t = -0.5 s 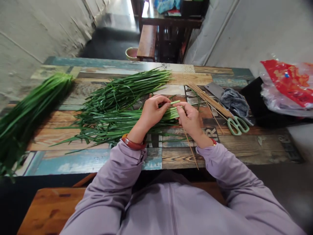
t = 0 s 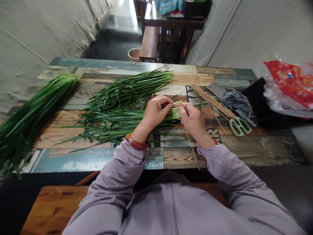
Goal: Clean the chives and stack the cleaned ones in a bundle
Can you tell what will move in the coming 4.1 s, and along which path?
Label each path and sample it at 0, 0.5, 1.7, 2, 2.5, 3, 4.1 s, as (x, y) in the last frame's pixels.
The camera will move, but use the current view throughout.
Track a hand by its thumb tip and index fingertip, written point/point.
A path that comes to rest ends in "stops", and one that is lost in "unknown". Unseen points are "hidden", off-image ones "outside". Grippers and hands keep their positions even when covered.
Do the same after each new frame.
bunch of green chives: (134, 120) (134, 120) (151, 116) (146, 116) (153, 114) (153, 118) (131, 118)
thin bamboo skewer: (190, 144) (190, 145) (189, 145) (188, 145) (188, 145) (187, 146) (190, 137)
single chive stalk: hidden hidden hidden hidden hidden (166, 95) (171, 101)
left hand: (172, 104)/(173, 107) (171, 106)/(174, 107) (158, 94)/(161, 94) (156, 87)/(158, 88) (159, 94)/(158, 92) (160, 96)/(162, 97) (173, 106)/(171, 105)
right hand: (179, 107)/(175, 107) (180, 106)/(179, 100) (185, 100)/(177, 106) (178, 104)/(176, 108) (178, 103)/(175, 107) (178, 103)/(175, 105) (183, 103)/(180, 101)

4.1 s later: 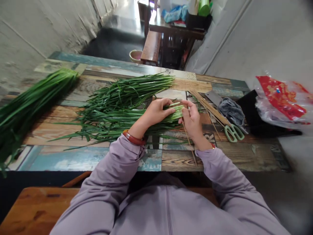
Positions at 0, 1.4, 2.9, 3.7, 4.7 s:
thin bamboo skewer: (189, 140) hidden (183, 147) stops
left hand: (174, 110)/(173, 109) (175, 109)/(170, 116) (172, 107)/(175, 107) stops
right hand: (184, 108)/(181, 105) (177, 114)/(175, 121) (176, 112)/(173, 111) (176, 113)/(172, 107) (176, 113)/(172, 109)

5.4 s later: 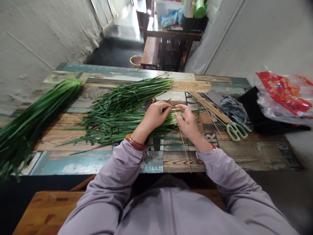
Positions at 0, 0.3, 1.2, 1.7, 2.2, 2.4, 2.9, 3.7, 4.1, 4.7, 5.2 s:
bunch of green chives: (134, 121) (134, 122) (151, 122) (153, 121) (135, 122) stops
single chive stalk: hidden hidden hidden (160, 101) (172, 105) (172, 106) (173, 107) (173, 107) (173, 108) (173, 109) hidden
left hand: (171, 108)/(174, 110) (172, 111)/(174, 113) (156, 100)/(155, 98) (155, 101)/(156, 102) (170, 106)/(172, 108) (170, 107)/(172, 109) (170, 108)/(172, 109) (171, 108)/(172, 109) (170, 109)/(172, 111) (169, 108)/(172, 110) (169, 111)/(173, 113)

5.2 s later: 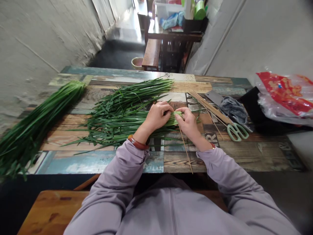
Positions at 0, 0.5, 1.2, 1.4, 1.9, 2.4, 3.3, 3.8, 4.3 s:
bunch of green chives: (136, 122) (151, 121) (153, 121) (152, 122) (152, 122) (153, 124) (134, 124) stops
left hand: (170, 112)/(174, 114) (161, 98)/(164, 98) (159, 102)/(160, 101) (158, 104)/(159, 105) (162, 108)/(163, 109) (163, 105)/(166, 106) (169, 109)/(172, 112) stops

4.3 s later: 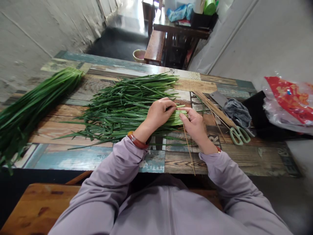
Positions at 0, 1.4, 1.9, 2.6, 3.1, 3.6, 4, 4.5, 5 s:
bunch of green chives: (136, 120) (137, 120) (153, 119) (156, 119) (136, 118) stops
single chive stalk: hidden hidden hidden (173, 98) (176, 103) (178, 107) (178, 107) (179, 108) (178, 109)
left hand: (175, 107)/(177, 110) (174, 110)/(178, 113) (168, 100)/(171, 102) (172, 99)/(172, 101) (173, 105)/(176, 106) (174, 107)/(178, 109) stops
right hand: (180, 115)/(177, 111) (180, 115)/(181, 110) (179, 113)/(180, 109) (186, 108)/(179, 109) (181, 113)/(180, 111) (181, 114)/(179, 111) (181, 114)/(178, 111) (180, 114)/(182, 105) (180, 114)/(181, 108)

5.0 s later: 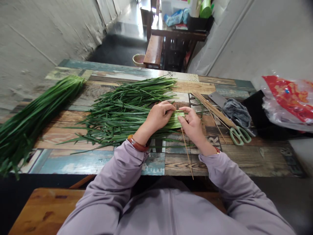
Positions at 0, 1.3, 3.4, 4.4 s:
bunch of green chives: (136, 122) (133, 110) (137, 117) (139, 117)
thin bamboo skewer: (187, 149) (193, 140) (191, 148) (191, 146)
left hand: (172, 111)/(176, 113) (170, 98)/(170, 97) (174, 104)/(179, 107) (182, 123)/(181, 121)
right hand: (179, 116)/(180, 110) (182, 113)/(177, 114) (180, 116)/(178, 119) (180, 115)/(178, 118)

